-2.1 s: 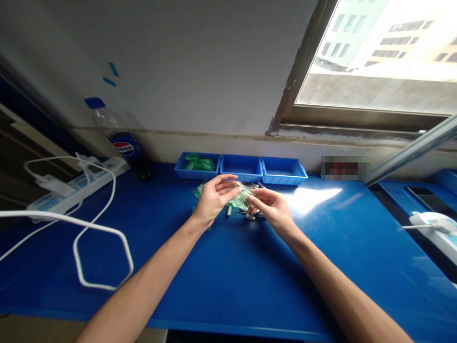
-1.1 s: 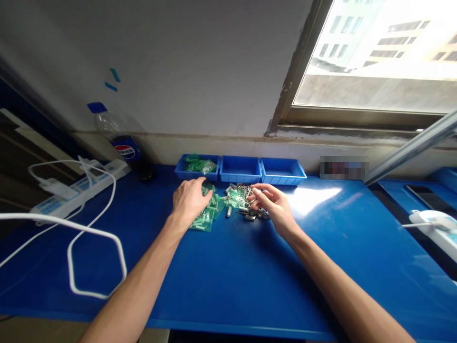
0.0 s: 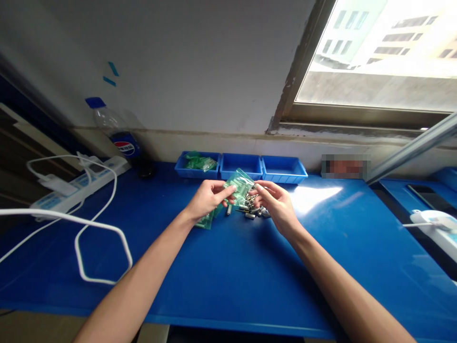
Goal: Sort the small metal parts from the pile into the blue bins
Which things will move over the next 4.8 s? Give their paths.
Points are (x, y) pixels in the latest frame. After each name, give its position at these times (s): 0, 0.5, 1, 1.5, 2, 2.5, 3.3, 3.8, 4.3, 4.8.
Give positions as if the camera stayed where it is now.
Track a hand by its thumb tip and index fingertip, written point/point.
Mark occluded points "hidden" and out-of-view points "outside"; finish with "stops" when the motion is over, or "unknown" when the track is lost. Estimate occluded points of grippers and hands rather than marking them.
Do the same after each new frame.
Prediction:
small green plastic bag of parts: (239, 185) (209, 163) hidden hidden hidden hidden hidden hidden hidden hidden
small green plastic bag of parts: (205, 220) (205, 220) (205, 220) (199, 219) (217, 189) (222, 158) hidden hidden hidden hidden
small green plastic bag of parts: (238, 200) (238, 200) (238, 200) (238, 200) (238, 200) (238, 200) (235, 197) (237, 176) (237, 173) (206, 161)
left hand: (239, 187)/(236, 196) (222, 176)/(223, 177) (223, 171)/(219, 166) (209, 223)/(220, 185) (228, 189)/(232, 175) (223, 166)/(220, 163) (224, 180)/(225, 177) (236, 174)/(235, 174) (237, 173)/(238, 172) (196, 162)/(209, 162)
right hand: (257, 187)/(254, 185) (258, 185)/(254, 186) (258, 186)/(253, 187) (252, 191)/(249, 194) (242, 189)/(242, 187) (234, 179)/(234, 177) (239, 207)/(231, 196) (242, 179)/(238, 169) (242, 176)/(241, 164) (245, 173)/(242, 165)

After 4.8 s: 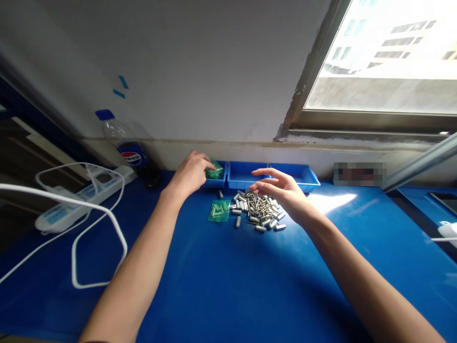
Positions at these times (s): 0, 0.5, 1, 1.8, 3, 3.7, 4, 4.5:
small green plastic bag of parts: (219, 211) (219, 211) (229, 205) (212, 168) hidden hidden hidden hidden
silver metal cylinder: (221, 193) (221, 193) (221, 193) (221, 193) hidden hidden (246, 196) (251, 194)
left hand: (203, 171)/(216, 171) (218, 211)/(224, 201) (228, 204)/(226, 202) (212, 165)/(220, 165) (228, 192)/(235, 190) (218, 200)/(227, 201) (242, 197)/(248, 195) (252, 198)/(250, 194)
right hand: (256, 184)/(252, 174) (254, 188)/(250, 183) (252, 190)/(248, 186) (250, 190)/(248, 190) (246, 200)/(243, 199) (251, 202)/(247, 201) (253, 206)/(248, 200) (257, 195)/(256, 194)

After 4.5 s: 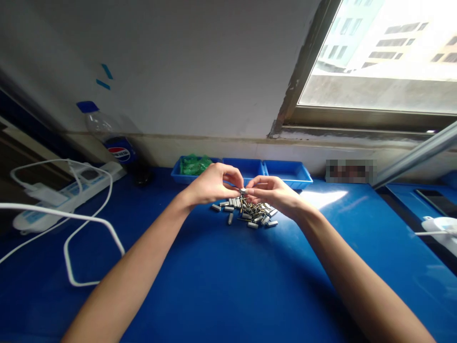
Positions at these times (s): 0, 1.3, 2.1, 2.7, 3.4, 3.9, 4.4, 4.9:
silver metal cylinder: (243, 191) hidden (242, 171) stops
silver metal cylinder: (216, 207) (238, 187) (248, 176) stops
thin metal screw: hidden hidden hidden hidden hidden (257, 186) (269, 179) hidden
left hand: (243, 196)/(243, 191) (234, 190)/(237, 187) (238, 190)/(241, 185) (243, 197)/(251, 199) (238, 192)/(247, 192) (255, 189)/(253, 187) (238, 192)/(240, 193) (232, 192)/(239, 191)
right hand: (249, 192)/(248, 192) (245, 185)/(242, 187) (267, 178)/(267, 176) (266, 184)/(265, 182) (270, 178)/(267, 176) (260, 193)/(258, 186) (268, 176)/(269, 175) (274, 170)/(273, 169)

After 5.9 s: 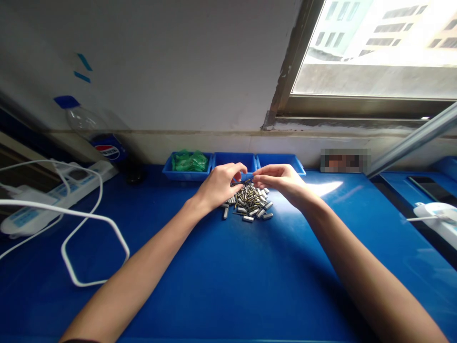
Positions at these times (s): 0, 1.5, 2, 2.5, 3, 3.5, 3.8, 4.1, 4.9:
thin metal screw: hidden hidden hidden hidden hidden (243, 182) (245, 185) (259, 173) hidden
left hand: (240, 185)/(246, 178) (245, 181)/(247, 173) (232, 188)/(241, 190) (230, 188)/(241, 189) (233, 187)/(244, 185) (242, 183)/(252, 168) (241, 189)/(251, 172) (239, 185)/(240, 182) (232, 189)/(238, 192)
right hand: (254, 178)/(254, 176) (253, 182)/(250, 175) (269, 165)/(269, 162) (265, 165)/(266, 165) (264, 169)/(263, 168) (253, 179)/(250, 175) (249, 187)/(246, 183) (258, 168)/(259, 172) (262, 166)/(262, 170)

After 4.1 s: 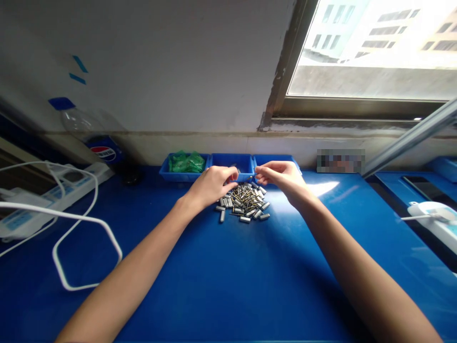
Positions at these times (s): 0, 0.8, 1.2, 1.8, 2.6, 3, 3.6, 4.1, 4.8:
silver metal cylinder: hidden hidden hidden hidden hidden (233, 179) (242, 182) (245, 169) hidden
silver metal cylinder: hidden hidden hidden hidden hidden (212, 201) (212, 201) (221, 194) (235, 182)
left hand: (236, 186)/(237, 183) (229, 190)/(235, 193) (244, 182)/(243, 182) (244, 185)/(245, 184) (216, 193)/(223, 197) (232, 183)/(238, 181) (245, 186)/(246, 176) (215, 205)/(225, 199) (236, 183)/(237, 177)
right hand: (254, 169)/(255, 173) (259, 167)/(259, 171) (251, 182)/(249, 180) (252, 177)/(250, 177) (256, 163)/(256, 171) (250, 177)/(250, 180) (246, 181)/(244, 179) (250, 174)/(249, 167) (246, 183)/(243, 179)

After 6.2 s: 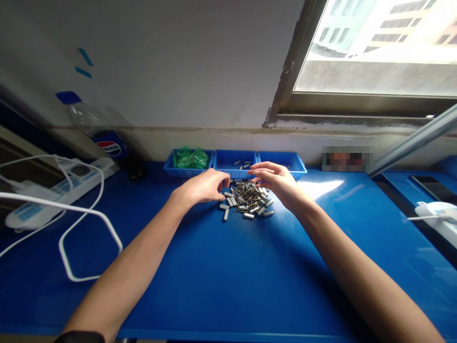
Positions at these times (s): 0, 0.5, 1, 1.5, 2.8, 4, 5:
silver metal cylinder: (224, 196) (221, 192) (240, 175) (246, 178) hidden hidden hidden
silver metal cylinder: (224, 207) (224, 207) (224, 207) (224, 207) (224, 204) (242, 180) hidden
silver metal cylinder: (226, 214) (226, 214) (226, 214) (226, 214) (226, 214) (226, 214) (231, 188)
left hand: (222, 197)/(227, 191) (217, 194)/(228, 190) (247, 176)/(239, 176) (251, 181)/(242, 176) (220, 205)/(226, 202) (244, 182)/(237, 176) (229, 191)/(234, 189)
right hand: (252, 172)/(251, 170) (251, 176)/(250, 174) (247, 184)/(244, 177) (250, 175)/(246, 173) (249, 177)/(248, 175) (246, 180)/(244, 176) (249, 176)/(248, 172)

